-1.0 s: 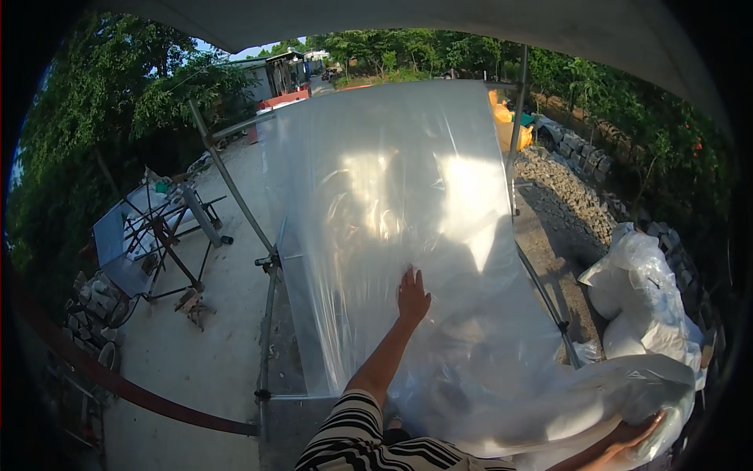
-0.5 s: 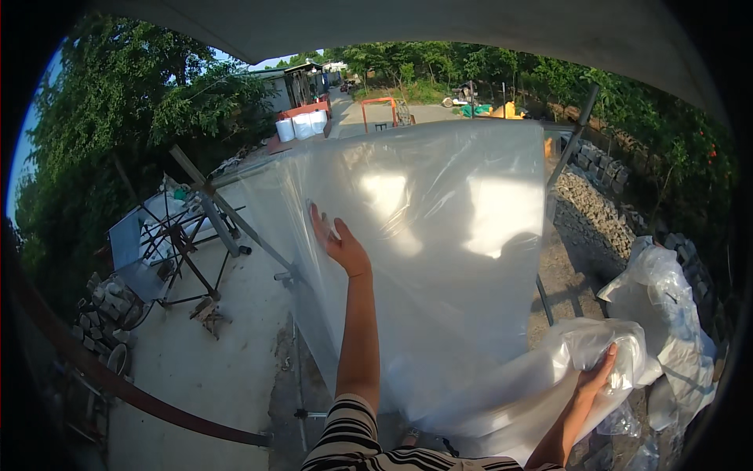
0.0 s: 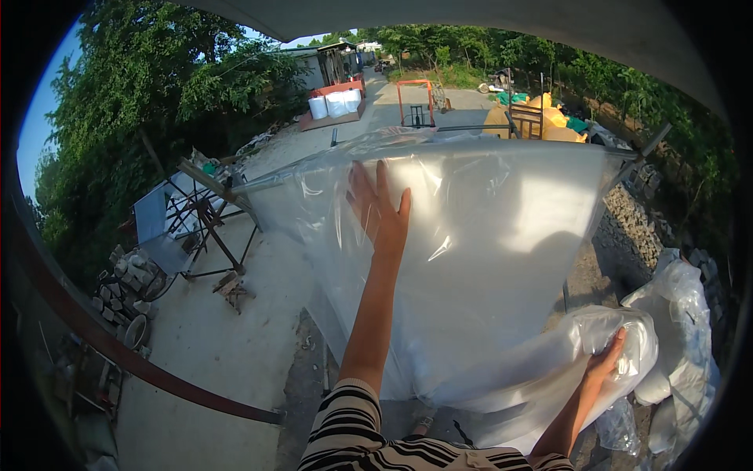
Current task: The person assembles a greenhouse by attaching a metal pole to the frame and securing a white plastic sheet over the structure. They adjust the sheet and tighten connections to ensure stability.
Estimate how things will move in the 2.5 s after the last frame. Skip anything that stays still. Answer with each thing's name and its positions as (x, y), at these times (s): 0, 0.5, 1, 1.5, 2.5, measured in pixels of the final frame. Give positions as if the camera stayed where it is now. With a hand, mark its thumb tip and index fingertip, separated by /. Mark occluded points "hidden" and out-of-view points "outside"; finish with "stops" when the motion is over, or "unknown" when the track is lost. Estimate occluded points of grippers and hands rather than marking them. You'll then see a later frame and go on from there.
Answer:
translucent white plastic sheet: (459, 288) (485, 287) (488, 306) (474, 313) (483, 326)
left hand: (408, 191)/(380, 165) (515, 198)/(505, 176) (460, 250)/(446, 241) (354, 281)/(356, 282) (430, 324)/(439, 339)
right hand: (620, 339)/(617, 325) (616, 262)/(611, 255) (593, 257)/(593, 251) (553, 328)/(558, 322) (541, 389)/(544, 380)

